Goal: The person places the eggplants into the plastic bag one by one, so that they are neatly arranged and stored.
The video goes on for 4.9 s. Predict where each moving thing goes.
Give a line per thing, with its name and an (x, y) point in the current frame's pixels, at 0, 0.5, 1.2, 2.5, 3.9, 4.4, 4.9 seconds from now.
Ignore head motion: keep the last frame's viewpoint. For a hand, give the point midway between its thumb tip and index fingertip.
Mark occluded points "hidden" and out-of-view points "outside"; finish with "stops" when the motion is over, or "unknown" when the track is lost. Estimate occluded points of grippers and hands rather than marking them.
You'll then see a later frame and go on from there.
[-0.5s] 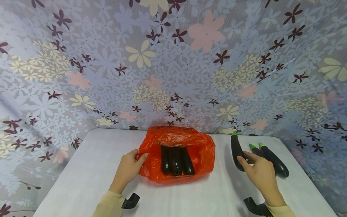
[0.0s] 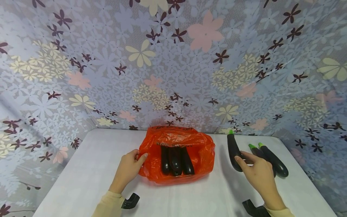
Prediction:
dark purple eggplant with green stem: (234, 152) (232, 150) (228, 150) (209, 165) (195, 168) (191, 163) (188, 161)
right hand: (242, 153) (240, 151) (236, 151) (218, 167) (202, 168) (198, 163) (194, 160)

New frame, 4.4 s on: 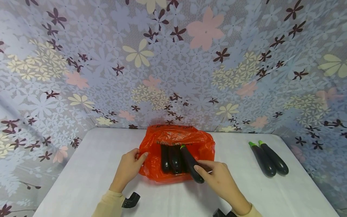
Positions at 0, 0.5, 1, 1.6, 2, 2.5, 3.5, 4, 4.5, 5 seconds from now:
dark purple eggplant with green stem: (191, 163) (188, 161) (187, 159) (185, 157) (184, 155) (181, 155) (181, 156) (181, 156) (184, 158) (184, 158)
right hand: (198, 163) (194, 160) (193, 158) (191, 156) (190, 155) (187, 154) (187, 153) (187, 153) (190, 153) (203, 151)

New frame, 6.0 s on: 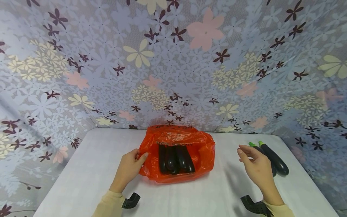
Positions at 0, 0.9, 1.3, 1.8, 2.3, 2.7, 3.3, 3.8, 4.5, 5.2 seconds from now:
dark purple eggplant with green stem: (260, 151) (260, 151) (260, 151) (260, 151) (260, 151) (260, 159) (260, 160) (260, 159) (258, 158) (251, 156)
right hand: (242, 146) (267, 148) (274, 152) (280, 156) (277, 160) (276, 162) (274, 163) (274, 162) (272, 159) (266, 157)

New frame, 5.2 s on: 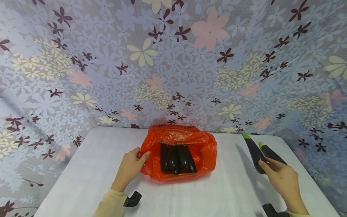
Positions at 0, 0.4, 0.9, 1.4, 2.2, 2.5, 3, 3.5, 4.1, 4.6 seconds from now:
dark purple eggplant with green stem: (256, 155) (251, 155) (244, 155) (238, 156) (227, 160) (223, 162) (214, 166) (210, 167) (206, 165) (202, 162)
right hand: (268, 158) (263, 158) (257, 158) (250, 160) (239, 164) (235, 166) (226, 170) (221, 170) (215, 168) (211, 164)

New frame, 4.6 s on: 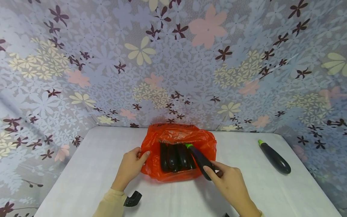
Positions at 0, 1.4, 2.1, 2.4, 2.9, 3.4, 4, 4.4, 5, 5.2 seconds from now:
dark purple eggplant with green stem: (201, 161) (195, 155) (193, 153) (193, 153) (191, 152) (189, 152) (193, 152) (196, 153) stops
right hand: (210, 163) (200, 157) (198, 154) (198, 154) (198, 155) (197, 155) (198, 153) (198, 152) (206, 152) (213, 150)

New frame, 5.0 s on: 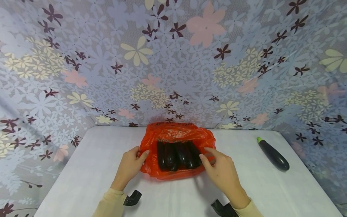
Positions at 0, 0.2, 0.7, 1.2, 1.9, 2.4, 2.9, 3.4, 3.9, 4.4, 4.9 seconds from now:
right hand: (205, 151) (212, 149) (229, 147) (250, 146) (273, 149) (289, 149) (289, 152) (288, 154) (287, 156) stops

